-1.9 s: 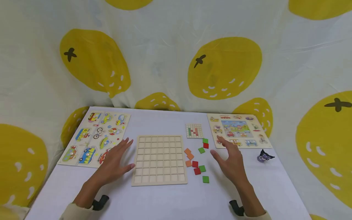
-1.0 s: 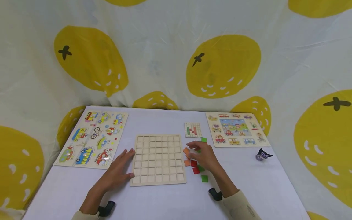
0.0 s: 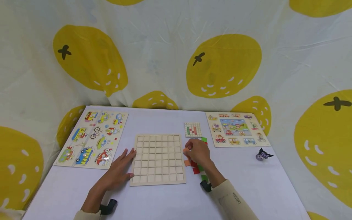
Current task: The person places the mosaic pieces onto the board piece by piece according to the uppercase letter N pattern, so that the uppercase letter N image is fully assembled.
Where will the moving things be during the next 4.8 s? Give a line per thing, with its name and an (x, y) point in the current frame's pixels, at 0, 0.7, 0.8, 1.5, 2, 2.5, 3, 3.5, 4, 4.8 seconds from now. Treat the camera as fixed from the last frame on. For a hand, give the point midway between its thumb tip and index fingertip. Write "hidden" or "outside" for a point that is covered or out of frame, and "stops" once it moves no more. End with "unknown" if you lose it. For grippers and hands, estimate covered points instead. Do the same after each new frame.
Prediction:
orange square tile: (185, 151) (186, 150) (184, 150) (174, 149) (172, 150) (170, 149) (166, 149) stops
right hand: (189, 151) (189, 149) (188, 148) (178, 148) (176, 148) (175, 147) (170, 148) (169, 149) (178, 147) (192, 156)

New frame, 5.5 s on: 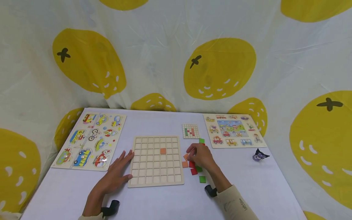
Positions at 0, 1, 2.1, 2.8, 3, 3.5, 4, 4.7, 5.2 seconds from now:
orange square tile: (187, 157) (187, 158) (170, 157) (163, 157) stops
right hand: (191, 157) (190, 158) (173, 157) (167, 157) (167, 158) (176, 155) (186, 164) (188, 166) (187, 160)

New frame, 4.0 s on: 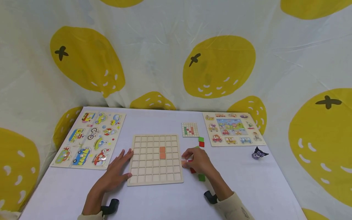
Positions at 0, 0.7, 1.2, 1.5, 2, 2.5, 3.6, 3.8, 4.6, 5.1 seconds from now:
orange square tile: (184, 163) (185, 164) (183, 160) (177, 161) (167, 162) (163, 162) stops
right hand: (186, 162) (187, 164) (186, 158) (181, 159) (171, 161) (167, 162) (170, 162) (175, 161) (193, 163) (194, 164)

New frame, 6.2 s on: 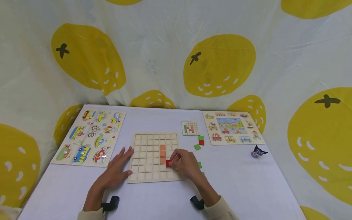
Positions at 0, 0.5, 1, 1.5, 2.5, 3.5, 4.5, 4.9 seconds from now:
red square tile: (169, 163) (163, 166) stops
red square tile: (193, 168) (193, 168) (193, 168) (193, 168) (192, 168) (192, 168) (168, 162) (161, 160)
right hand: (173, 163) (168, 166) (167, 168) (175, 165) (193, 168) (193, 170) (171, 161) (165, 159)

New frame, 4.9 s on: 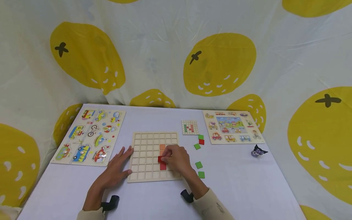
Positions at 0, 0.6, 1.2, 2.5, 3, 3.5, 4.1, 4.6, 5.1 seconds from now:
right hand: (165, 159) (161, 159) (160, 160) (183, 152) (191, 150) (197, 149) (200, 147) (205, 143) (205, 144)

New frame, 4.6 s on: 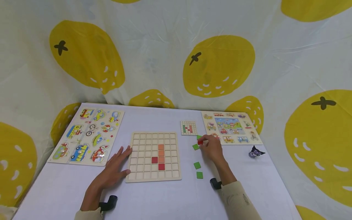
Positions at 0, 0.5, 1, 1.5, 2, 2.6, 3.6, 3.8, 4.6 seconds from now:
red square tile: (200, 142) (200, 142) (200, 144) (191, 144) (175, 146) (160, 148) (148, 152) stops
right hand: (203, 144) (204, 144) (204, 145) (194, 144) (179, 144) (163, 147) (153, 151) (153, 152) (164, 149)

